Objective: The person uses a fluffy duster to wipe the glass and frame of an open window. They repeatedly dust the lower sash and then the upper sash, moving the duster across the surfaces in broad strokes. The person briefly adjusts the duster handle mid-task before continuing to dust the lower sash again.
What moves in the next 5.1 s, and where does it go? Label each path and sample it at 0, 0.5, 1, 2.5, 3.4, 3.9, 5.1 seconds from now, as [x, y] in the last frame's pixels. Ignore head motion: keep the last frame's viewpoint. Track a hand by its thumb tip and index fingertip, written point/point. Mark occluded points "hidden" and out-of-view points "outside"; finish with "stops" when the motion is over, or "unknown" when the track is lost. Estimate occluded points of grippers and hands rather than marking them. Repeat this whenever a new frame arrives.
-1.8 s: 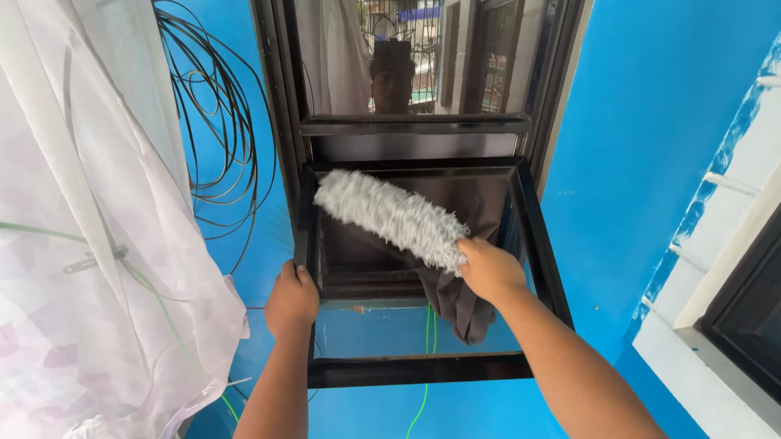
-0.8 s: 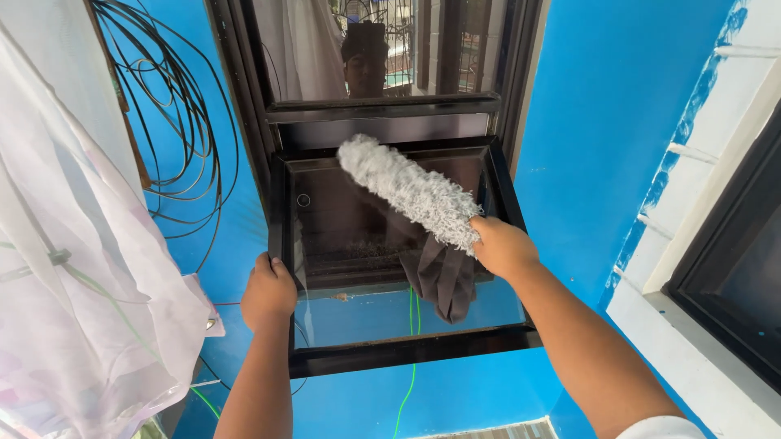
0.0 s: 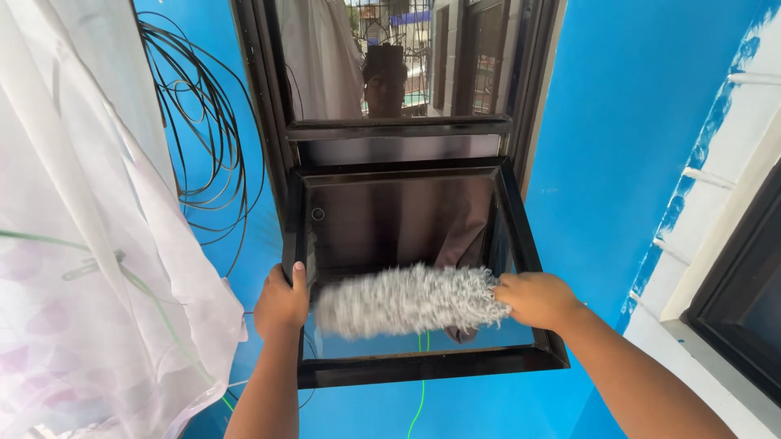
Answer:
fluffy gray duster: [411, 301] [415, 340] [458, 287] [493, 318] [482, 314] [479, 293] [465, 272]
black-framed hinged glass window sash: [412, 262] [410, 262] [409, 261] [408, 270] [409, 265] [408, 259] [408, 243]
left hand: [295, 264]/[280, 271] [291, 262]/[279, 270] [287, 261]/[279, 270] outside/[340, 401] [293, 396]/[252, 389] [277, 361]/[275, 367] [313, 319]/[292, 314]
right hand: [515, 300]/[503, 301] [523, 342]/[513, 337] [559, 323]/[569, 318] [573, 406]/[577, 387] [559, 386]/[573, 373] [542, 352]/[559, 335] [525, 319]/[538, 307]

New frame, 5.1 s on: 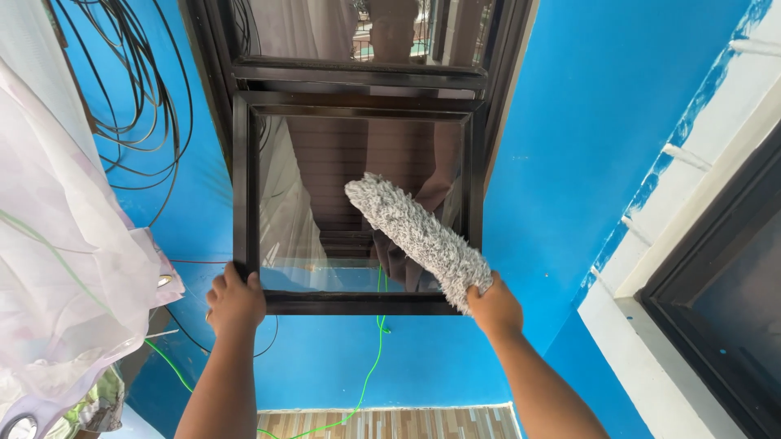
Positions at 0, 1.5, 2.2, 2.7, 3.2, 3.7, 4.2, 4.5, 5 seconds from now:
fluffy gray duster: [419, 237] [445, 181] [410, 187] [433, 176] [452, 162] [430, 192] [432, 204] [400, 205] [409, 184]
left hand: [249, 273]/[230, 267] [232, 258]/[240, 222] [232, 258]/[239, 222] [226, 258]/[236, 220] stops
right hand: [472, 288]/[489, 277] [455, 261]/[476, 247] [447, 258]/[460, 242] [446, 250]/[458, 236] [457, 248]/[478, 237] [456, 263]/[461, 251] [441, 277]/[450, 269] [437, 267]/[443, 260] [442, 253]/[449, 245]

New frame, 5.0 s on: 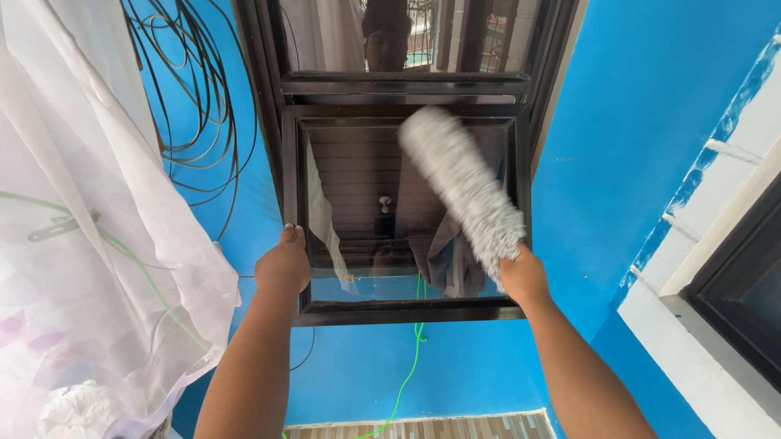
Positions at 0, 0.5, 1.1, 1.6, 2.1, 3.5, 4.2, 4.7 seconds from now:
fluffy gray duster: [464, 189] [415, 146] [364, 132] [359, 139] [357, 160] [406, 177] [400, 260] [440, 252]
right hand: [503, 255]/[506, 248] [469, 218]/[470, 211] [438, 185]/[436, 179] [420, 198]/[419, 189] [430, 215]/[430, 207] [472, 231]/[469, 225] [488, 282]/[479, 266] [528, 288]/[518, 266]

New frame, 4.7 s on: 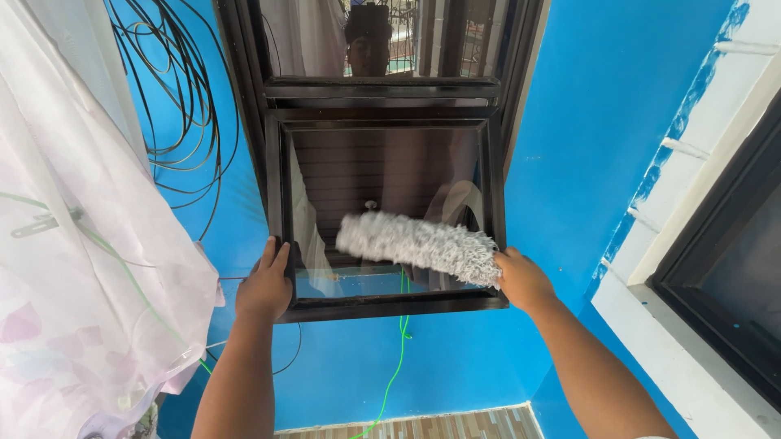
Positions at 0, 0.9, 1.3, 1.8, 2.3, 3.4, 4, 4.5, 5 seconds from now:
fluffy gray duster: [420, 246] [368, 306] [349, 298] [352, 260] [371, 331] [398, 315] [405, 275] [380, 291] [385, 236]
black-framed hinged glass window sash: [387, 211] [388, 210] [387, 209] [386, 212] [386, 213] [387, 211] [387, 213] [392, 223] [391, 227]
left hand: [281, 279]/[285, 245] [299, 266]/[299, 246] [285, 268]/[283, 249] [281, 265]/[280, 249] [283, 267]/[274, 252] [294, 258]/[280, 244] [273, 281]/[267, 277] [254, 287]/[258, 284] [292, 255]/[271, 234]
right hand: [502, 278]/[493, 258] [454, 307]/[447, 298] [433, 295]/[431, 291] [433, 294]/[431, 289] [455, 316]/[450, 309] [481, 312]/[479, 306] [490, 298]/[488, 289] [479, 300]/[470, 289] [471, 283]/[471, 281]

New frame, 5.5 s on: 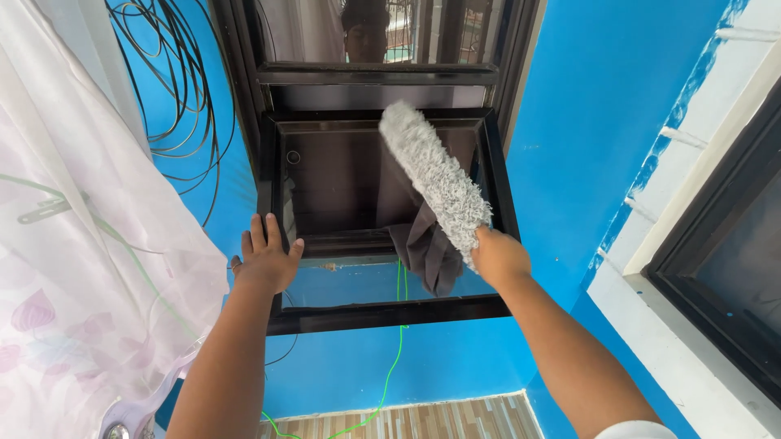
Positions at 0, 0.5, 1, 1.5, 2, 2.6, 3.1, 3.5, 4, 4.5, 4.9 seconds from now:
fluffy gray duster: [437, 178] [360, 289] [470, 177] [499, 245] [474, 231] [492, 242] [531, 275] [504, 233] [489, 234] [477, 236] [484, 225]
left hand: [300, 239]/[270, 219] [275, 218]/[267, 214] [284, 221]/[269, 215] [305, 233]/[272, 215] [396, 257]/[401, 221] [426, 255]/[429, 231] [299, 214]/[266, 194] stops
right hand: [478, 251]/[482, 245] [461, 297]/[452, 288] [516, 242]/[522, 226] [594, 298]/[561, 274] [558, 272]/[537, 245] [445, 245]/[435, 209] [487, 276]/[460, 259] [469, 229]/[454, 205] [453, 228]/[444, 216] [439, 233]/[441, 220] [443, 217]/[446, 203]

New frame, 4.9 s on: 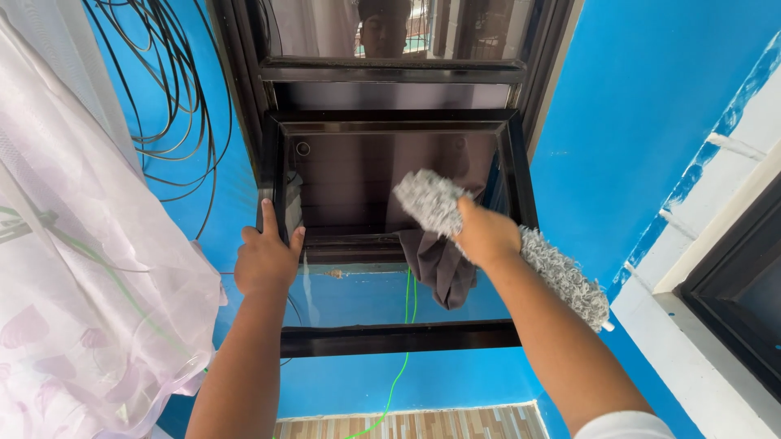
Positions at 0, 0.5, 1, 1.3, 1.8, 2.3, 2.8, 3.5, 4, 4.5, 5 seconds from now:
fluffy gray duster: [505, 245] [512, 246] [521, 244] [481, 271] [471, 291] [493, 310] [496, 215] [340, 226] [379, 180] [379, 269] [380, 267]
left hand: [299, 226]/[262, 205] [301, 227]/[263, 205] [302, 227]/[264, 205] [301, 226]/[263, 206] [302, 228]/[265, 206] [297, 228]/[263, 205] [282, 250]/[259, 231] [273, 273]/[247, 247] [276, 274]/[248, 246] [368, 289]/[386, 237] [368, 286]/[379, 244]
right hand: [458, 234]/[462, 218] [466, 228]/[469, 210] [481, 222]/[488, 207] [445, 265]/[433, 256] [442, 296]/[440, 230] [544, 338]/[523, 305] [521, 298]/[529, 248] [434, 268]/[414, 249] [428, 255]/[425, 218] [504, 245]/[486, 229] [505, 288]/[507, 285]

